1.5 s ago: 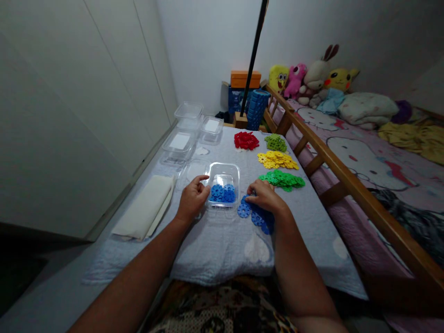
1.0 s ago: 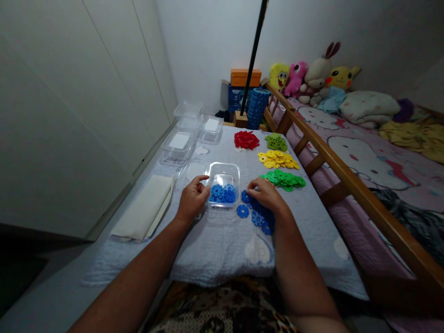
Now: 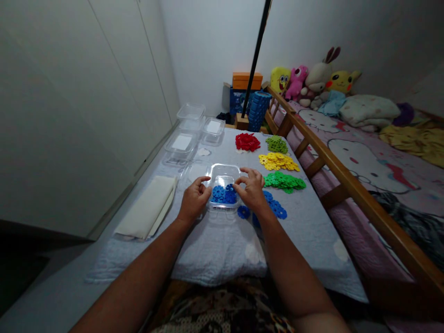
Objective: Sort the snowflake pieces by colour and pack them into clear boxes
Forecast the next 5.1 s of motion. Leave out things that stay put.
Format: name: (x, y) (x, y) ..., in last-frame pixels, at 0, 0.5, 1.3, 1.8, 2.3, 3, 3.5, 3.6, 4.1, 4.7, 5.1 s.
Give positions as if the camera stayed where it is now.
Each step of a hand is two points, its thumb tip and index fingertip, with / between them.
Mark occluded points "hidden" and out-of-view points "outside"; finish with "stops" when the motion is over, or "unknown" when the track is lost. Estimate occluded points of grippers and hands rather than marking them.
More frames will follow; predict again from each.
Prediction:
pile of blue snowflake pieces: (273, 207) (273, 207) (263, 211) (254, 205) (256, 202) (254, 202) (260, 208) stops
blue snowflake piece: hidden hidden hidden hidden hidden hidden (249, 202) (245, 195) (222, 184) stops
right hand: (233, 185)/(234, 187) (235, 185)/(234, 185) (259, 225)/(270, 196) (249, 216)/(256, 194) (253, 212)/(257, 197) (252, 211)/(249, 201) (254, 201)/(255, 202) (251, 194)/(251, 195) (227, 182)/(224, 181) (253, 180)/(250, 179) (254, 194)/(256, 192)

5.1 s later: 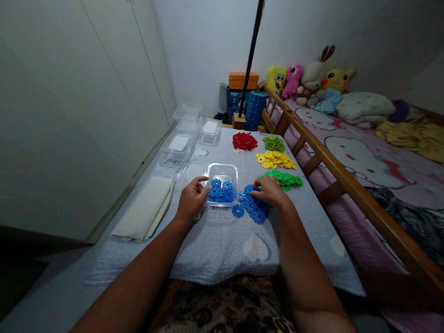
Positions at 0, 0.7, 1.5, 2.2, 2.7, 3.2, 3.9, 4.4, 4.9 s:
blue snowflake piece: (250, 190) (241, 175) (217, 183) (217, 183) (217, 183) (217, 183) hidden hidden hidden
blue snowflake piece: hidden hidden hidden (246, 191) (244, 184) (229, 180) (228, 185) stops
right hand: (252, 193)/(254, 190) (245, 175)/(248, 179) (239, 178)/(236, 177) (242, 195)/(241, 192) (247, 180)/(249, 182) (235, 179)/(234, 181) (243, 177)/(240, 177) (233, 184)/(229, 183) (231, 182)/(227, 185)

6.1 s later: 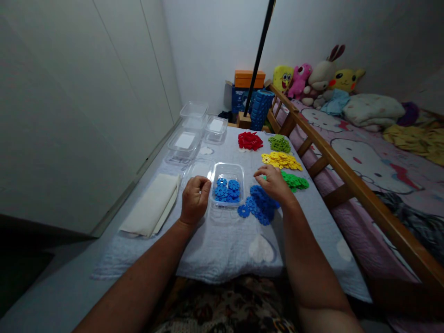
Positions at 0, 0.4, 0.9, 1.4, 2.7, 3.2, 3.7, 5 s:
blue snowflake piece: hidden (256, 190) (255, 190) (257, 187) (234, 182) (234, 182) (234, 182) hidden
blue snowflake piece: hidden hidden hidden hidden hidden (254, 190) (245, 176) (234, 182)
left hand: (208, 182)/(209, 186) (208, 180)/(202, 194) (209, 181)/(205, 184) (208, 179)/(209, 184) (207, 179)/(207, 184) stops
right hand: (256, 178)/(252, 179) (259, 191)/(260, 188) (260, 192)/(262, 190) (261, 186)/(262, 189) (258, 180)/(256, 180) (256, 190)/(257, 188) (250, 176)/(251, 179) (256, 186)/(255, 184)

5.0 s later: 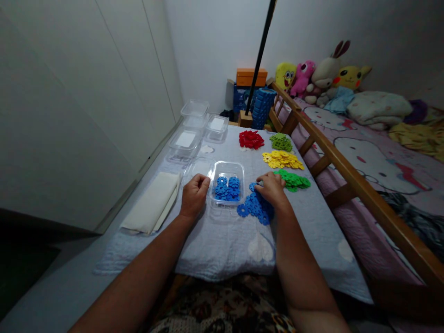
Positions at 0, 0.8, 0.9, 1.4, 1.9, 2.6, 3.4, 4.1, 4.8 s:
blue snowflake piece: (253, 188) (253, 187) (252, 186) (252, 174) (232, 182) (233, 179) (233, 179) hidden hidden
blue snowflake piece: hidden hidden hidden hidden hidden (252, 185) (249, 187) (232, 180) (233, 178)
left hand: (208, 179)/(207, 186) (200, 177)/(200, 182) (201, 178)/(201, 180) (205, 179)/(206, 179) (208, 181)/(205, 183) (206, 179)/(205, 184) (203, 175)/(198, 190) (204, 178)/(203, 180) (206, 178)/(207, 179)
right hand: (256, 185)/(256, 183) (256, 184)/(255, 185) (255, 184)/(255, 184) (256, 173)/(257, 175) (236, 182)/(234, 182) (254, 175)/(251, 175) (252, 183)/(252, 185) (237, 180)/(236, 181) (253, 175)/(249, 174)

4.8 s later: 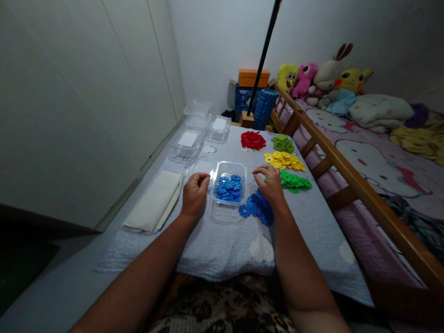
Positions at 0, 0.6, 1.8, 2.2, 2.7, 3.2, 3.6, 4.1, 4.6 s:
blue snowflake piece: hidden (258, 194) (234, 180) (234, 181) hidden hidden hidden hidden hidden
blue snowflake piece: hidden hidden hidden hidden (262, 190) (261, 190) (254, 182) (239, 182) (235, 182)
left hand: (208, 178)/(209, 178) (209, 178)/(210, 180) (210, 178)/(209, 184) (210, 178)/(209, 186) (213, 180)/(211, 184) (209, 180)/(212, 180) (212, 180)/(212, 182) (210, 178)/(207, 189) (213, 180)/(209, 186)
right hand: (255, 176)/(251, 174) (256, 197)/(254, 194) (237, 179)/(235, 181) (240, 180)/(236, 179) (264, 179)/(261, 179) (261, 189)/(262, 188) (257, 179)/(258, 181) (244, 181)/(242, 182) (240, 185)/(236, 183)

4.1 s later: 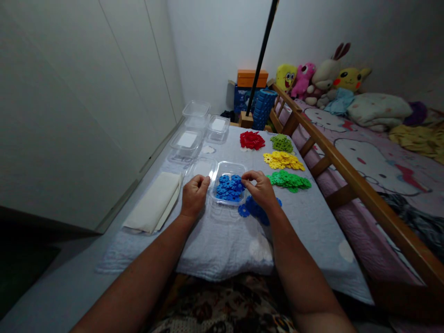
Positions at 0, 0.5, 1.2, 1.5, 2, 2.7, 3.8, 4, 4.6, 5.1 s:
blue snowflake piece: hidden hidden (257, 202) (257, 203) (256, 186) (229, 187) hidden hidden hidden hidden
blue snowflake piece: (243, 210) (243, 210) (243, 210) (243, 210) (243, 210) (243, 210) (243, 202) (244, 197) (243, 177) (229, 172)
right hand: (243, 181)/(241, 182) (239, 185)/(235, 183) (254, 206)/(254, 201) (256, 208)/(255, 202) (258, 185)/(260, 186) (234, 186)/(229, 183) (246, 202)/(246, 197) (248, 196)/(249, 196) (246, 174)/(246, 176) (232, 170)/(227, 170)

